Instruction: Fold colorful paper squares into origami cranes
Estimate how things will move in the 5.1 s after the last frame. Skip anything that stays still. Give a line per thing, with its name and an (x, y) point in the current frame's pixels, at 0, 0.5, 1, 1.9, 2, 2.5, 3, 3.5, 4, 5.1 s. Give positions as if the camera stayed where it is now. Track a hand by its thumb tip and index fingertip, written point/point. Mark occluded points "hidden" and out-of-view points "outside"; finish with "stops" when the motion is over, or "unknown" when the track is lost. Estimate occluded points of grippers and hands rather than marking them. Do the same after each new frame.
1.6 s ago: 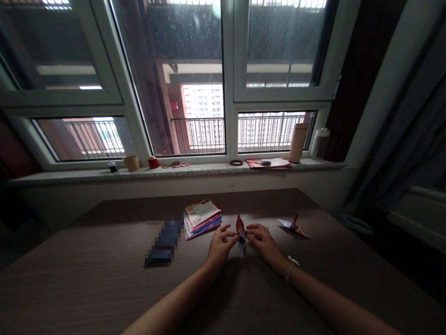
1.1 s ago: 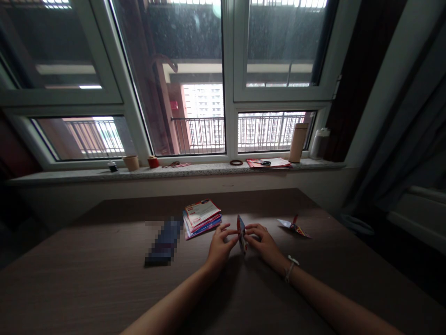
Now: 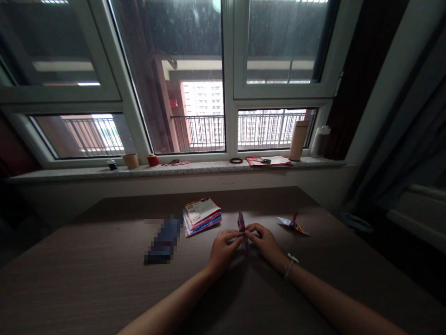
partly folded colorful paper crane: (243, 232) (242, 231) (242, 231) (242, 234) (242, 235) (242, 239) (241, 245) (242, 246) (241, 245) (238, 239)
left hand: (243, 238)/(245, 235) (242, 239)/(242, 237) (242, 241)/(243, 237) (242, 239)/(239, 231) (241, 239)/(241, 233) (238, 236)/(240, 233) (239, 242)/(240, 239) (238, 243)/(241, 235) (240, 242)/(240, 228) (232, 236)/(228, 236)
right hand: (246, 231)/(247, 236) (244, 233)/(244, 235) (243, 233)/(244, 235) (245, 234)/(248, 231) (245, 234)/(248, 231) (245, 237)/(244, 233) (243, 241)/(241, 241) (243, 242)/(241, 243) (243, 241)/(242, 243) (246, 243)/(240, 245)

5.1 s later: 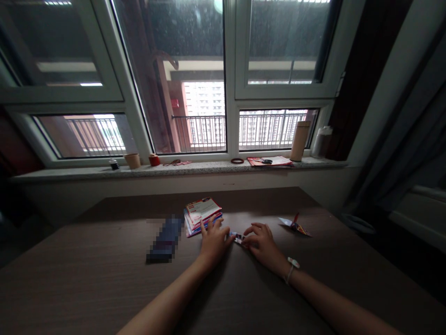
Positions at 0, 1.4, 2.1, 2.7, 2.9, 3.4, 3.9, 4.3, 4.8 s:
left hand: (233, 236)/(229, 236) (242, 250)/(242, 242) (241, 245)/(243, 240) (240, 245)/(243, 238) (239, 245)/(243, 239) (240, 246)/(242, 237) (240, 245)/(240, 233) (241, 245)/(239, 229) (241, 244)/(238, 227)
right hand: (247, 244)/(241, 246) (246, 239)/(243, 236) (246, 238)/(247, 239) (244, 243)/(245, 241) (244, 242)/(247, 243) (244, 243)/(245, 241) (245, 245)/(245, 241) (244, 244)/(243, 239) (245, 244)/(241, 238)

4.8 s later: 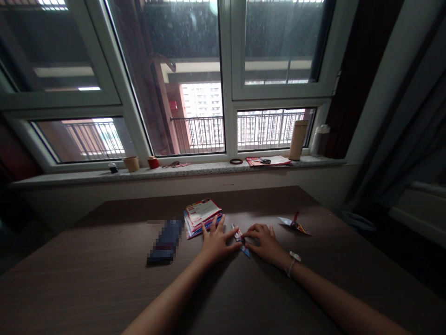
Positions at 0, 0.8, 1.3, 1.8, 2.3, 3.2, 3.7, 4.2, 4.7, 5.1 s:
left hand: (242, 244)/(238, 228) (239, 240)/(237, 232) (236, 235)/(233, 225) (236, 240)/(237, 227) (239, 241)/(239, 233) (234, 236)/(231, 224) (238, 243)/(241, 237) stops

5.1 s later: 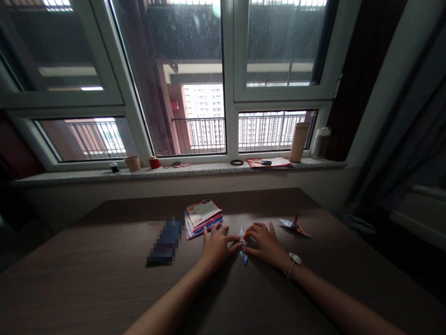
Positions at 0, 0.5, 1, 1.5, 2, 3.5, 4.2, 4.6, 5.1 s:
right hand: (243, 250)/(244, 241) (246, 264)/(244, 240) (243, 247)/(244, 242) (242, 260)/(244, 241) (245, 269)/(244, 242) (250, 249)/(247, 251) (247, 245)/(248, 249) stops

